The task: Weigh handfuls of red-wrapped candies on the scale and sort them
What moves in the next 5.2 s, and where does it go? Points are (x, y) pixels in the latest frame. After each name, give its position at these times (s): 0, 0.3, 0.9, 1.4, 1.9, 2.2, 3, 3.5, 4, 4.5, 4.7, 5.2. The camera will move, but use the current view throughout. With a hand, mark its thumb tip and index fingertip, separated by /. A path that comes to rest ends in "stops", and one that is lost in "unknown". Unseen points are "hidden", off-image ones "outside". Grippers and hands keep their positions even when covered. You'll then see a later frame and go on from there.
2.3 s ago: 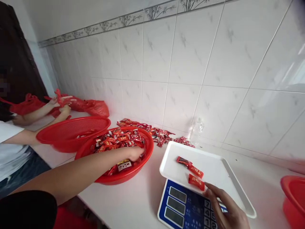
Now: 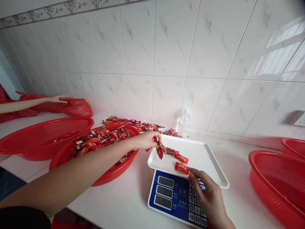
handful of red-wrapped candies: (159, 145) (168, 158) (174, 158) (175, 158) (175, 158) (175, 158) (175, 158) (173, 160) (174, 159) (176, 158) (172, 157) (172, 157)
left hand: (159, 146)/(160, 143) (170, 155)/(173, 144) (174, 163)/(177, 149) (175, 164)/(177, 148) (176, 164)/(177, 149) (176, 164)/(177, 149) (177, 166)/(178, 149) (164, 152)/(171, 143) (166, 141)/(170, 133) (172, 153)/(173, 141) (156, 149)/(156, 142) (151, 152)/(152, 148)
right hand: (192, 177)/(187, 172) (192, 176)/(187, 171) (192, 177)/(186, 172) (192, 177)/(186, 171) (191, 177)/(187, 171) (191, 176)/(187, 169) (190, 177)/(185, 170) (188, 180)/(185, 172) (189, 177)/(185, 171) (190, 176)/(185, 170) (189, 176)/(184, 170) (184, 171)/(179, 163)

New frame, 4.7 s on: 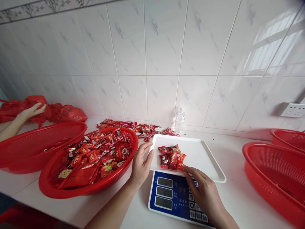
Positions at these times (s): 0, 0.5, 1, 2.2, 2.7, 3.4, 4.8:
handful of red-wrapped candies: (171, 157) (171, 157) (167, 159) (172, 152) (179, 146) (175, 154) (166, 150)
left hand: (153, 152)/(153, 144) (148, 155)/(150, 150) (148, 155)/(150, 149) (150, 155)/(152, 151) (151, 155)/(152, 151) (152, 156)/(153, 152) (152, 157)/(155, 155)
right hand: (188, 175)/(183, 170) (182, 171)/(177, 164) (155, 151)/(161, 146) (165, 151)/(163, 147) (175, 137)/(176, 134) (168, 153)/(169, 149) (157, 150)/(159, 145)

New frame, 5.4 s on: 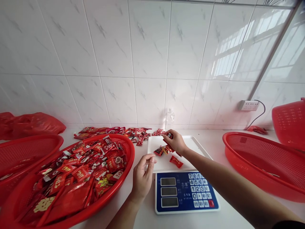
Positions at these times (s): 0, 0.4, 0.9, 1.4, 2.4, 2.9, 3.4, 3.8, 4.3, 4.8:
handful of red-wrapped candies: (168, 143) (171, 146) (166, 157) (162, 159) (175, 155) (168, 159) (167, 156) (178, 142) (184, 147) (190, 140)
right hand: (163, 135)/(166, 137) (166, 139)/(168, 140) (164, 160)/(160, 149) (159, 171)/(154, 150) (174, 149)/(171, 147) (166, 169)/(162, 154) (165, 159)/(161, 155) (173, 135)/(175, 140) (185, 133)/(185, 137) (193, 128)/(191, 129)

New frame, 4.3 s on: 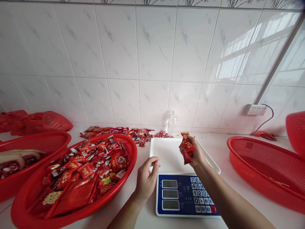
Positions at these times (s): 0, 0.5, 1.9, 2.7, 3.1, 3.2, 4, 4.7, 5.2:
handful of red-wrapped candies: (186, 149) (193, 143) (197, 139) (170, 164) (170, 163) (171, 161) (172, 159) (174, 155) (217, 136)
left hand: (159, 163)/(160, 162) (157, 163)/(158, 163) (158, 162)/(159, 162) (161, 164)/(161, 154) (160, 163)/(161, 162) (160, 163)/(160, 163) (162, 164)/(165, 160) (159, 161)/(160, 159) (157, 160)/(158, 157)
right hand: (188, 135)/(188, 139) (196, 131)/(194, 131) (191, 138)/(193, 131) (170, 166)/(162, 165) (169, 165)/(165, 164) (171, 164)/(167, 162) (176, 158)/(172, 162) (178, 154)/(175, 158) (219, 136)/(217, 137)

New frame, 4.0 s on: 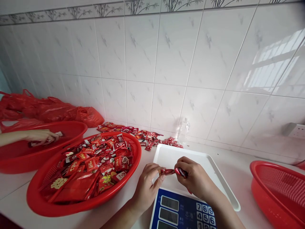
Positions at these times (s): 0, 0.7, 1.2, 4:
handful of red-wrapped candies: (176, 172) (179, 168) (241, 159) hidden
left hand: (164, 175)/(168, 171) (161, 171)/(163, 169) (159, 169)/(161, 166) (135, 147)/(137, 141)
right hand: (181, 173)/(176, 175) (183, 168)/(180, 172) (242, 159)/(239, 159) outside

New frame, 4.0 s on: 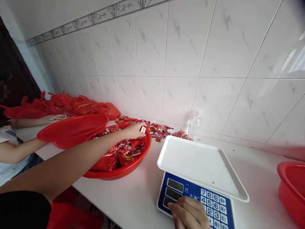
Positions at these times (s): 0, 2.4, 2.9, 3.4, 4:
red snack packet with white label: (143, 130) (231, 179) stops
small bunch of red and orange candies: hidden (183, 162) (179, 156) (192, 154) (190, 154)
left hand: (144, 135)/(147, 130) (144, 145)/(145, 146) (182, 164)/(181, 144) (217, 174)/(209, 152) (212, 173)/(211, 163)
right hand: (175, 205)/(170, 206) (176, 200)/(171, 201) (176, 198)/(171, 199) unknown

